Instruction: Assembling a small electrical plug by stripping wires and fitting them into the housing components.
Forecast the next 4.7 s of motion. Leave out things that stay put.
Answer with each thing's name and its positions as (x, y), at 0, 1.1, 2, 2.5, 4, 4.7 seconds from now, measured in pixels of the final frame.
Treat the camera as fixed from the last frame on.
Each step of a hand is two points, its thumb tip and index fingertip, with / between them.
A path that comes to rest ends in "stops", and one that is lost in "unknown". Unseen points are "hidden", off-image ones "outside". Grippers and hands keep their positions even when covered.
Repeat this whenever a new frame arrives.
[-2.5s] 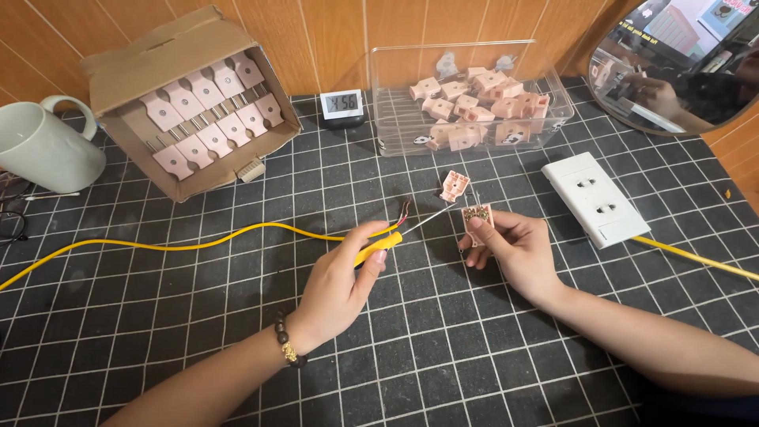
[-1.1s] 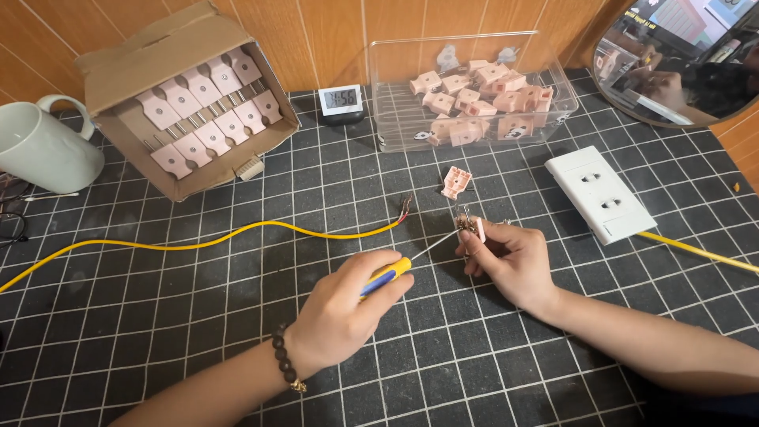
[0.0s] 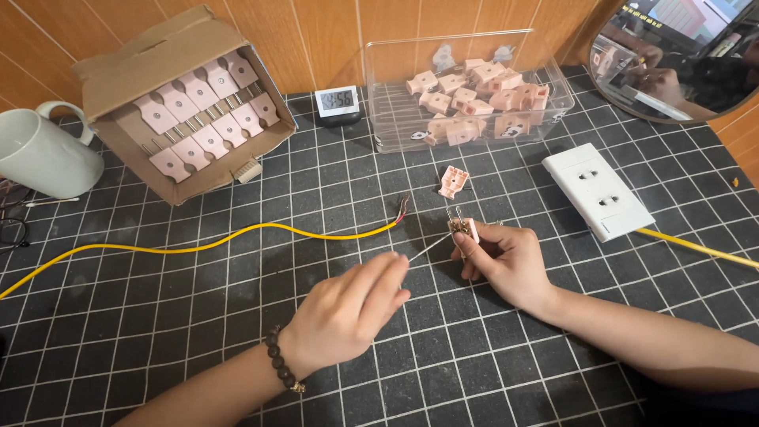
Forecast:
yellow and blue screwdriver: (410, 260) (364, 239) (354, 242) stops
pink plug body with metal prongs: (463, 230) (451, 221) (449, 252) (449, 265) (434, 296) (441, 252)
pink plug cover: (453, 181) (444, 185) (398, 284) (407, 281) (428, 294) (439, 253)
left hand: (408, 294)/(402, 260) (352, 263)/(372, 248) (408, 308)/(411, 254) (406, 302)/(405, 257) (429, 312)/(421, 284) (410, 295)/(409, 259)
right hand: (458, 238)/(456, 255) (451, 228)/(448, 220) (451, 255)/(432, 260) (448, 267)/(429, 274) (443, 302)/(411, 287) (444, 265)/(418, 232)

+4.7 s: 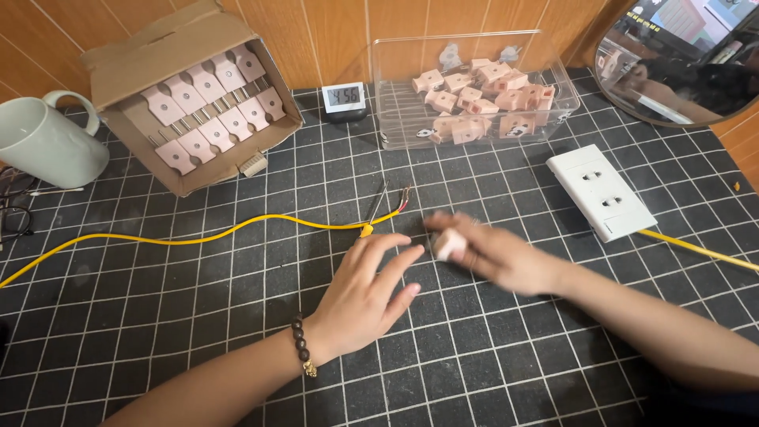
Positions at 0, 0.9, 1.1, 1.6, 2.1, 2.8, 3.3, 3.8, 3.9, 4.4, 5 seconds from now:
yellow and blue screwdriver: (366, 230) (366, 230) (366, 230) (366, 230) (366, 230) (366, 230) (366, 230) (366, 230) (366, 230) (370, 227) (338, 221)
pink plug body with metal prongs: (449, 244) (447, 252) (434, 269) (427, 284) (428, 286) (411, 268) (434, 305) (426, 288) (428, 290) (476, 204) (471, 208)
pink plug cover: (447, 246) (447, 255) (434, 273) (424, 286) (424, 289) (410, 272) (431, 307) (425, 292) (427, 293) (476, 207) (470, 210)
yellow cable with stripped end: (216, 236) (216, 236) (216, 236) (216, 236) (216, 236) (216, 236) (216, 236) (216, 236) (216, 236) (216, 236) (209, 258)
left hand: (418, 285)/(418, 250) (408, 299)/(408, 296) (419, 295)/(421, 287) (427, 298)/(415, 261) (426, 296)/(421, 234) (409, 275)/(396, 217) (431, 314)/(431, 245) (427, 301)/(421, 234) (429, 306)/(425, 237) (366, 243)/(373, 216) (349, 226)/(349, 211)
right hand: (452, 257)/(427, 225) (441, 269)/(434, 255) (439, 293)/(420, 275) (434, 317)/(417, 287) (435, 316)/(418, 295) (455, 283)/(449, 280) (441, 302)/(429, 303) (442, 311)/(422, 291) (436, 318)/(423, 296) (470, 212)/(469, 205) (467, 216)/(466, 208)

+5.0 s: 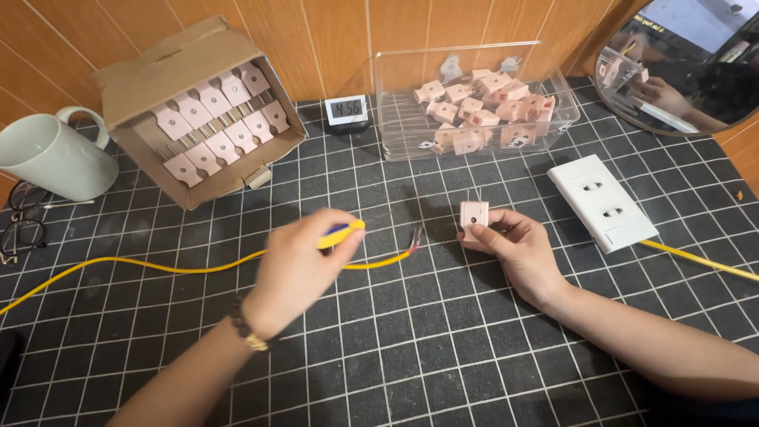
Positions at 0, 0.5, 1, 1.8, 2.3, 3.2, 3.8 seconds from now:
yellow and blue screwdriver: (344, 232) (386, 266) (390, 275) (394, 268) (395, 267) (399, 279) (395, 269)
pink plug body with metal prongs: (474, 217) (468, 224) (462, 232) (458, 236) stops
pink plug cover: (473, 219) (467, 227) (457, 236) (454, 240) stops
left hand: (354, 236)/(355, 222) (395, 276)/(394, 259) (400, 279)/(395, 269) (395, 278)/(388, 266) (397, 277)/(402, 270) (404, 289)/(402, 284) (396, 283)/(396, 264)
right hand: (471, 225)/(470, 217) (469, 241)/(466, 225) (458, 254)/(464, 243) stops

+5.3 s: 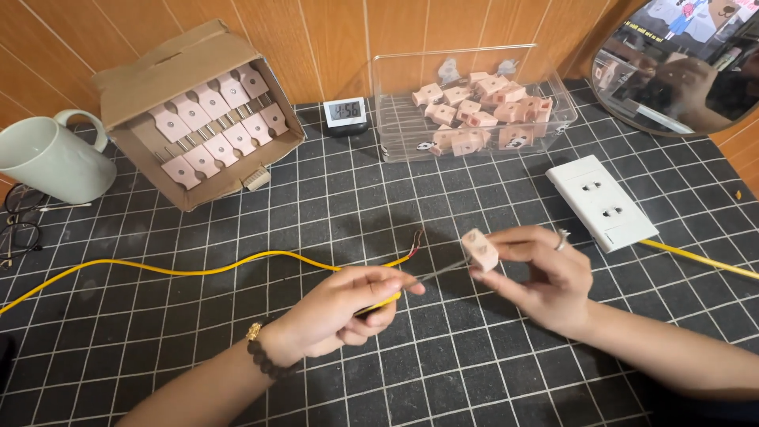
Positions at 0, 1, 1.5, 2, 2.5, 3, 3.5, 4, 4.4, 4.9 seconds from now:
yellow and blue screwdriver: (389, 298) (385, 269) (388, 278) (386, 282) (387, 284) (409, 278) (391, 277) (402, 289) (403, 297) (400, 287)
pink plug body with metal prongs: (479, 249) (469, 225) (465, 232) (465, 233) (464, 246) (463, 245) (474, 235) (477, 233) (473, 237) (476, 241)
pink plug cover: (476, 253) (469, 227) (464, 234) (461, 237) (461, 250) (459, 249) (470, 239) (476, 235) (471, 240) (472, 245)
left hand: (398, 284)/(422, 295) (390, 272)/(407, 262) (396, 279)/(408, 277) (396, 285)/(406, 276) (403, 290)/(410, 293) (388, 282)/(400, 273) (406, 284)/(412, 262) (410, 302)/(420, 293) (407, 309)/(409, 296) (396, 282)/(419, 309)
right hand: (473, 279)/(494, 255) (472, 240)/(456, 220) (480, 237)/(458, 236) (478, 246)/(461, 222) (468, 267)/(451, 234) (469, 247)/(444, 247) (485, 234)/(448, 225) (493, 228)/(451, 221) (488, 236)/(450, 226) (485, 256)/(459, 231)

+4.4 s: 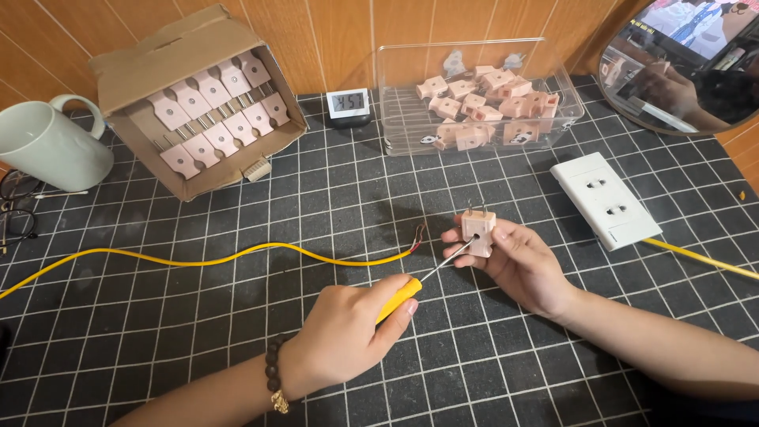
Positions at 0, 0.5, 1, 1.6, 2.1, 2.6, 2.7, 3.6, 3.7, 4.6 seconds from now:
yellow and blue screwdriver: (406, 292) (404, 282) (406, 279) (409, 291) (416, 278) (410, 277) (408, 274) (402, 305) (404, 306) hidden
pink plug body with metal prongs: (478, 232) (481, 237) (473, 236) (487, 252) (469, 242) (474, 229) (487, 218) (484, 229) (484, 229) (481, 269)
pink plug cover: (476, 236) (476, 240) (469, 238) (482, 254) (465, 245) (469, 231) (482, 221) (480, 230) (481, 230) (481, 269)
left hand: (410, 304)/(411, 291) (399, 276)/(422, 304) (406, 288)/(397, 266) (405, 285)/(427, 307) (412, 291)/(404, 273) (412, 287)/(412, 259) (409, 282)/(408, 266) (388, 296)/(432, 288) (387, 298)/(431, 296) (434, 334)/(473, 323)
right hand: (493, 232)/(454, 221) (490, 252)/(463, 226) (475, 245)/(462, 262) (484, 278)/(481, 231) (466, 254)/(449, 249) (472, 249)/(461, 218) (485, 237)/(472, 214) (491, 228)/(463, 222) (492, 230)/(463, 224) (495, 253)/(446, 266)

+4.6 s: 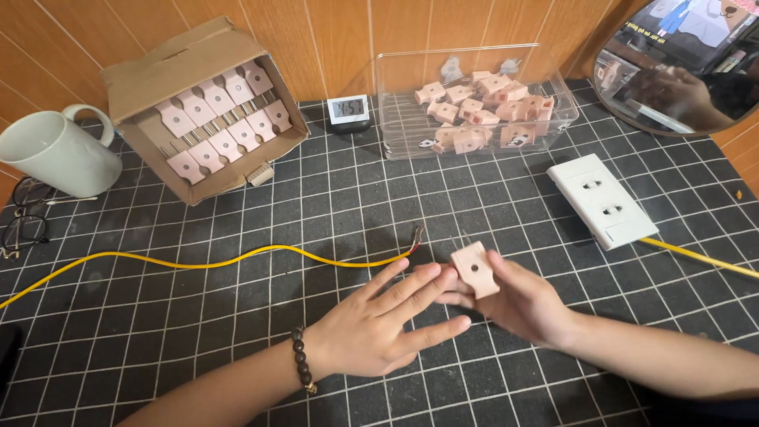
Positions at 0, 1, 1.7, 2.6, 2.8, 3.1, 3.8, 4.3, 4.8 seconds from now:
pink plug body with metal prongs: (476, 269) (460, 379) (469, 339) (451, 323) (458, 330) (303, 175) (200, 139) (148, 121) (152, 125)
pink plug cover: (476, 269) (462, 374) (470, 335) (450, 324) (457, 333) (303, 175) (200, 139) (148, 121) (152, 125)
left hand: (432, 334)/(468, 322) (505, 376)/(538, 313) outside/(307, 387) (417, 364)/(417, 322) (439, 339)/(447, 328) (293, 179)/(303, 180) (175, 141)/(173, 143) (185, 139)/(180, 142) (195, 148)/(184, 134)
right hand: (489, 253)/(441, 266) (475, 409)/(430, 369) (488, 356)/(439, 344) (456, 354)/(437, 306) (461, 348)/(448, 311) (443, 342)/(437, 269) (444, 336)/(430, 303) (445, 338)/(430, 308) (446, 335)/(430, 315)

